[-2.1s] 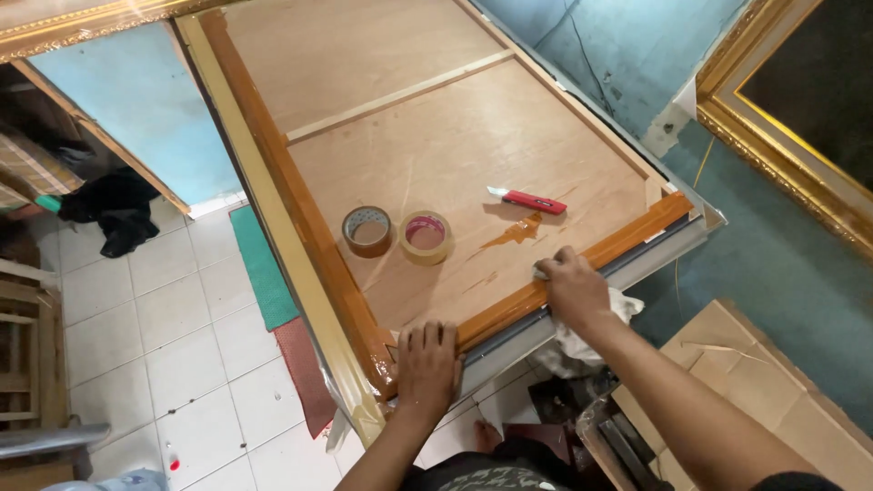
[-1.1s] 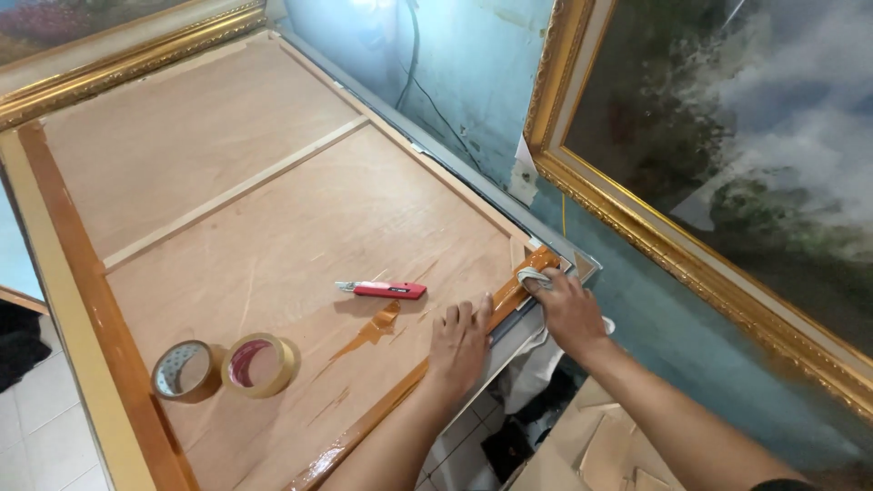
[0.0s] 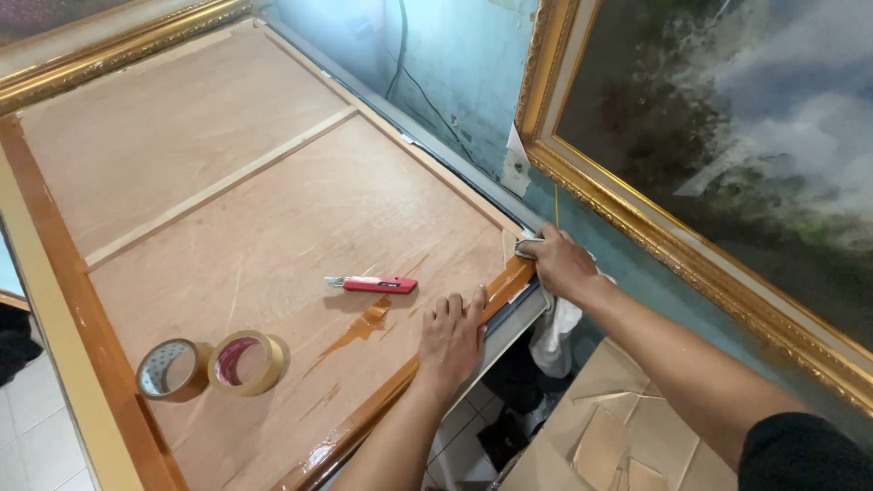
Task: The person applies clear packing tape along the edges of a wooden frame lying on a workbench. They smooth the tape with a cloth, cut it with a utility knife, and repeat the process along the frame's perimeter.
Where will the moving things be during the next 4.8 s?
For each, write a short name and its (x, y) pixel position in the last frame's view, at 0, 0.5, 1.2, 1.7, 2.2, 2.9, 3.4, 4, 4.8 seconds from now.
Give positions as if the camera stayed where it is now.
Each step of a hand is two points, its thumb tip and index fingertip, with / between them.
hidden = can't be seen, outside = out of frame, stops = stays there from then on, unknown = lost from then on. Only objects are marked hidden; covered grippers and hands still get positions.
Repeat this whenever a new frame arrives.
grey-white cloth: (557, 327) (531, 358) (493, 288) (524, 363) (447, 474) outside outside (284, 264) (307, 295)
brown tape roll: (173, 370) (173, 370) (173, 370) (173, 370) (173, 370) (173, 370) (173, 370) (173, 370) (134, 467)
left hand: (484, 331)/(480, 288) (484, 329)/(482, 287) (480, 331)/(476, 290) (397, 421)/(386, 380) outside outside outside (90, 359)/(126, 322) outside
right hand: (540, 255)/(519, 257) (539, 268)/(523, 250) (498, 317)/(482, 290) (488, 383)/(434, 335) (458, 378)/(438, 332) outside outside (235, 192)/(286, 174) outside/(23, 467)

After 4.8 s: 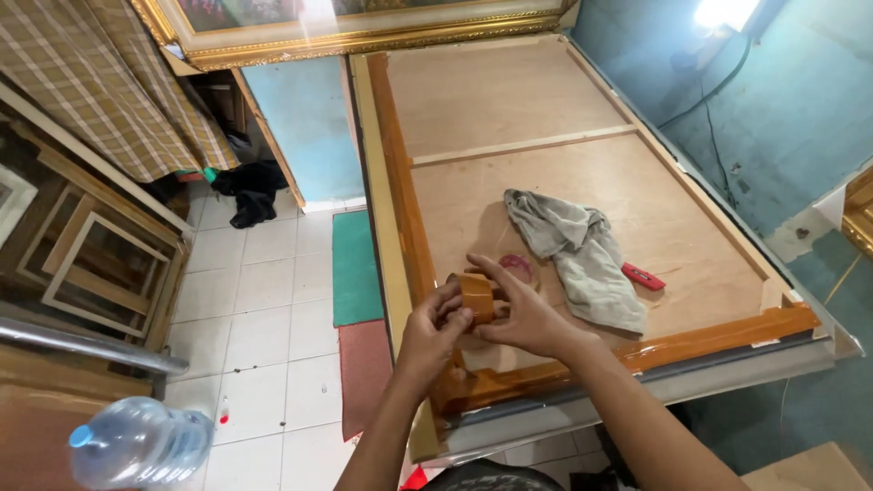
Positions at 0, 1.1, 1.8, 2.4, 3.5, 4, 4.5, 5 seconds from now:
brown tape roll: (472, 297) (454, 372) (528, 353) (681, 368) (702, 373) (705, 368) (704, 366) (699, 363)
left hand: (475, 308)/(459, 284) (444, 420)/(451, 367) (522, 399)/(536, 353) (707, 379)/(699, 368) (752, 385)/(735, 348) (753, 378)/(734, 337) stops
right hand: (464, 338)/(464, 253) (455, 425)/(482, 356) (571, 379)/(586, 320) (725, 364)/(725, 376) (845, 327)/(843, 334) (848, 319)/(844, 331) (846, 320)/(843, 329) (866, 337)/outside

